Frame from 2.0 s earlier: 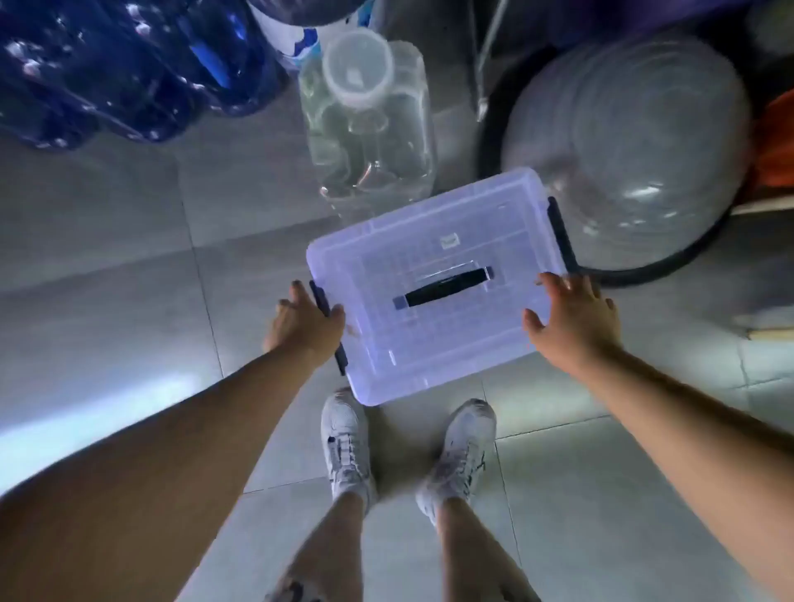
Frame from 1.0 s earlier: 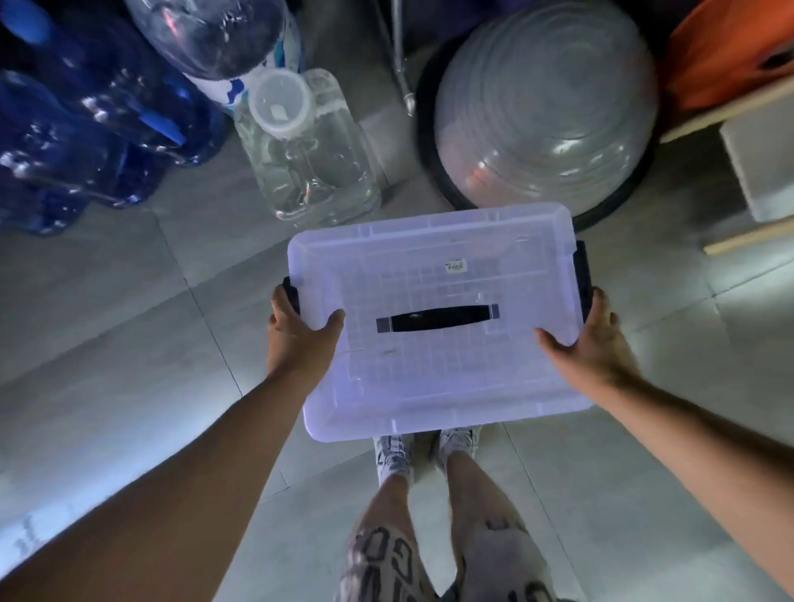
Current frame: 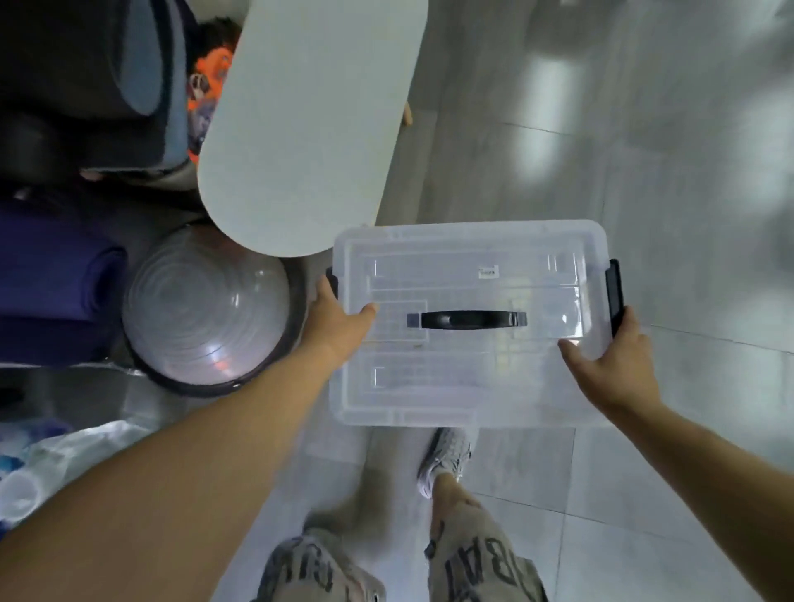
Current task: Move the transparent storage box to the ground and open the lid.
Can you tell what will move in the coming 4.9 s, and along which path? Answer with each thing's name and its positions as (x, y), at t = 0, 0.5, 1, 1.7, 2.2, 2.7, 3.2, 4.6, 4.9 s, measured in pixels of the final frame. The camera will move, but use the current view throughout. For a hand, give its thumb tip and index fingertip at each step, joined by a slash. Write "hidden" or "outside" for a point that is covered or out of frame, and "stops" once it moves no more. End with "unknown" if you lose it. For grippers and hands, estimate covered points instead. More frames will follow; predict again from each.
transparent plastic storage box: (469, 325) (543, 123) outside outside outside outside outside stops
transparent box lid with black handle: (469, 321) (540, 129) outside outside outside outside outside outside outside
left hand: (377, 299)/(340, 275) (478, 75)/(435, 56) outside outside outside outside outside outside outside
right hand: (560, 341)/(610, 315) (641, 122)/(692, 108) outside outside outside outside outside outside outside

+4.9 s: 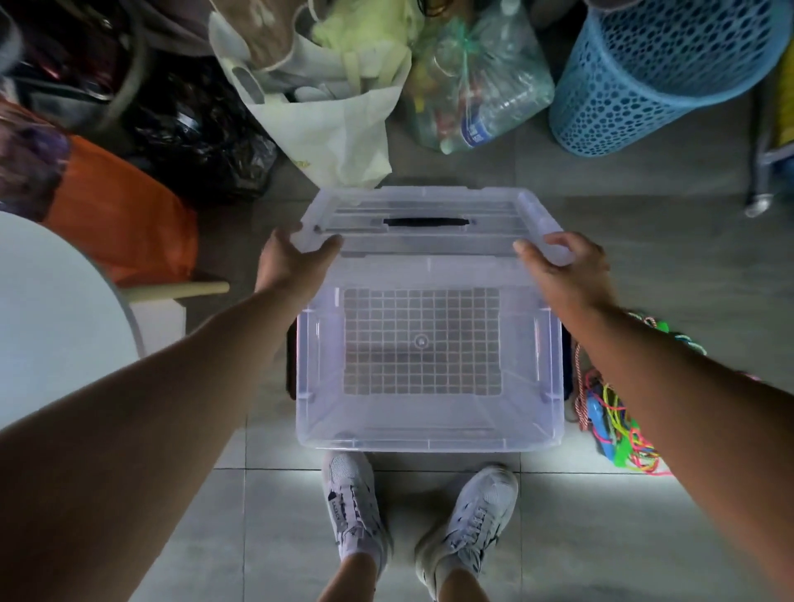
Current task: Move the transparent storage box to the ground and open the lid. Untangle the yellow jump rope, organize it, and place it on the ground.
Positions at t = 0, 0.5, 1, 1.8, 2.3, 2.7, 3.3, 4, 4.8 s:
yellow jump rope with orange handles: (630, 437) (630, 437) (630, 437) (630, 437) (630, 437) (661, 402) (743, 447) outside outside
left hand: (340, 232)/(304, 224) (373, 263)/(336, 239) (378, 280)/(351, 252) outside/(739, 404) (743, 420)/(703, 400) (651, 404)/(635, 374) (746, 430)/(731, 406) outside outside
right hand: (519, 243)/(542, 240) (501, 244)/(516, 247) (498, 317)/(520, 286) outside outside/(793, 423) (654, 386)/(657, 377) (748, 433)/(743, 415) outside outside

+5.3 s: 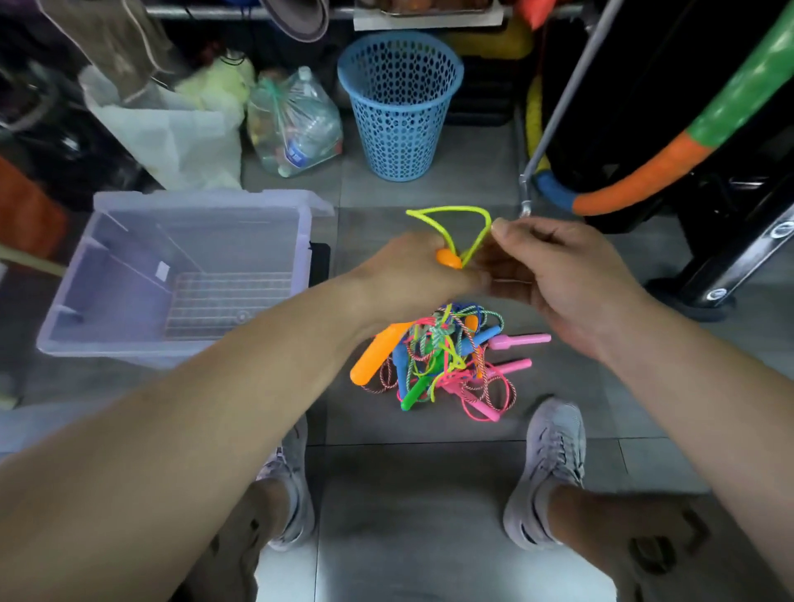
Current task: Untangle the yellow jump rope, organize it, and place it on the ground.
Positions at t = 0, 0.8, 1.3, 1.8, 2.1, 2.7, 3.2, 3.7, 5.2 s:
yellow jump rope with orange handles: (432, 273) (394, 232) (458, 267) (404, 211) (451, 281) (443, 230) (451, 264) (429, 251) (407, 243)
tangle of pink, green and blue jump ropes: (449, 360) (449, 360) (449, 360) (449, 360) (449, 360) (449, 360) (449, 360) (449, 352) (460, 333)
left hand: (492, 280)/(459, 288) (426, 188)/(417, 212) (505, 276)/(495, 261) (449, 197)/(418, 210) (482, 275)/(482, 276) (458, 185)/(460, 193) (476, 292)/(458, 268) (462, 246)/(460, 238) (419, 213)/(417, 210)
right hand: (490, 232)/(479, 248) (471, 272)/(478, 292) (506, 201)/(502, 212) (484, 287)/(482, 305) (494, 217)/(499, 224) (450, 327)/(460, 336) (497, 205)/(494, 231) (462, 280)/(479, 297) (492, 272)/(487, 273)

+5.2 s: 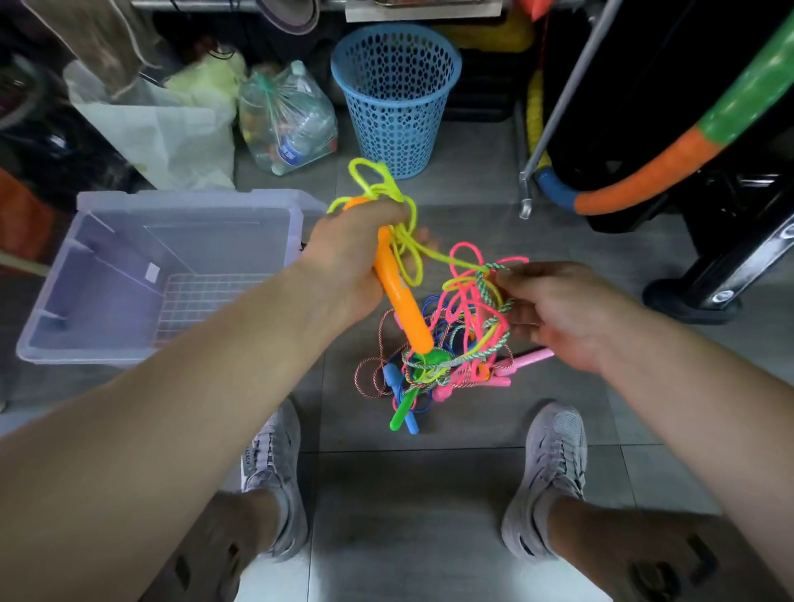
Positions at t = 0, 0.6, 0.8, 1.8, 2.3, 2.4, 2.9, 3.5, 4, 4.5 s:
yellow jump rope with orange handles: (397, 248) (421, 272) (408, 259) (421, 257) (414, 262) (419, 262) (413, 272) (444, 267) (442, 264) (426, 261)
tangle of pink, green and blue jump ropes: (457, 338) (457, 344) (457, 344) (458, 343) (453, 345) (453, 345) (445, 348) (452, 366) stops
left hand: (410, 217)/(407, 214) (461, 292)/(452, 283) (452, 267)/(443, 266) (457, 251)/(455, 242) (435, 239)/(447, 246) (444, 242)/(463, 251) (430, 266)/(429, 265) (496, 237)/(499, 265) (479, 287)/(466, 272) (463, 277)/(459, 262)
right hand: (488, 279)/(483, 280) (478, 277)/(468, 265) (488, 275)/(485, 272) (444, 301)/(468, 276) (440, 282)/(467, 273) (443, 281)/(463, 281) (477, 238)/(477, 265) (490, 233)/(490, 219) (511, 220)/(512, 229) (500, 210)/(503, 225)

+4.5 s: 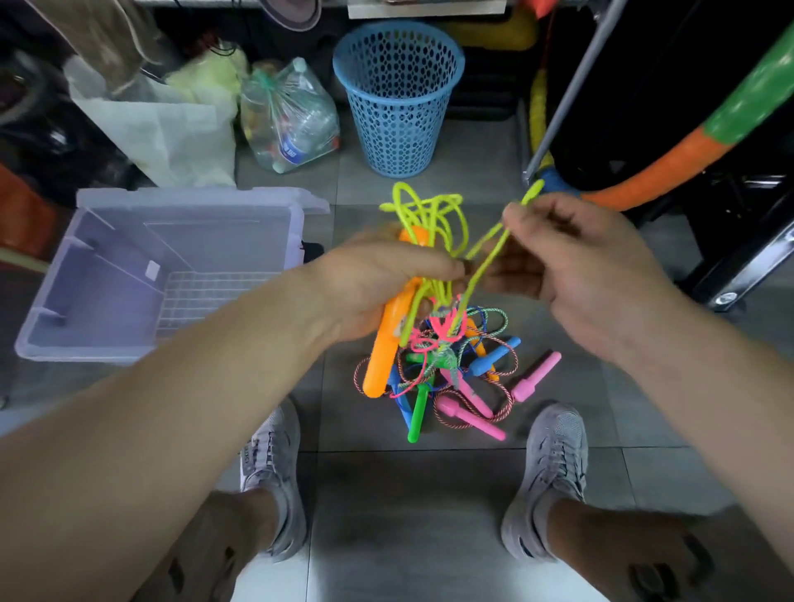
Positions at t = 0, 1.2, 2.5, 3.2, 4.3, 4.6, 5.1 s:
yellow jump rope with orange handles: (428, 261) (436, 250) (443, 251) (422, 247) (415, 251) (397, 219) (387, 212)
tangle of pink, green and blue jump ropes: (449, 369) (449, 369) (449, 369) (449, 369) (449, 369) (449, 369) (432, 365)
left hand: (466, 278)/(462, 262) (475, 285)/(463, 255) (473, 267)/(473, 249) (444, 262)/(424, 241) (427, 263)/(410, 247) (419, 237)/(395, 233) (420, 204)/(413, 205)
right hand: (504, 210)/(507, 225) (485, 211)/(491, 245) (529, 159)/(508, 204) (516, 231)/(502, 229) (541, 216)/(524, 231) (496, 288)/(499, 249) (429, 328)/(430, 269)

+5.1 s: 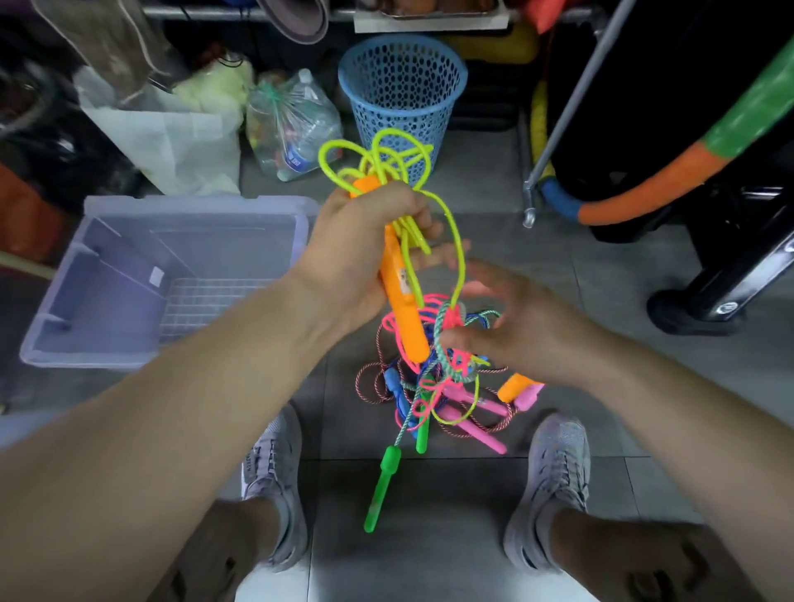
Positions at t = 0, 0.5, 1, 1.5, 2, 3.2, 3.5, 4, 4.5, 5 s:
yellow jump rope with orange handles: (395, 223) (428, 275) (441, 294) (448, 277) (411, 251) (459, 272) (428, 255) (419, 249) (454, 266) (412, 238)
left hand: (427, 216)/(420, 217) (474, 309)/(451, 277) (430, 344)/(422, 315) (471, 321)/(466, 297) (447, 227)/(438, 223) (475, 311)/(464, 303) (465, 238)/(466, 231) (468, 260)/(445, 253) (478, 237)/(490, 248) (429, 193)/(427, 197)
right hand: (435, 338)/(436, 279) (468, 275)/(479, 296) (495, 236)/(501, 267) (468, 253)/(476, 284) (452, 328)/(472, 313) (499, 251)/(503, 275) (480, 277)/(469, 285) (487, 268)/(483, 295) (519, 232)/(503, 231) (502, 261)/(501, 281)

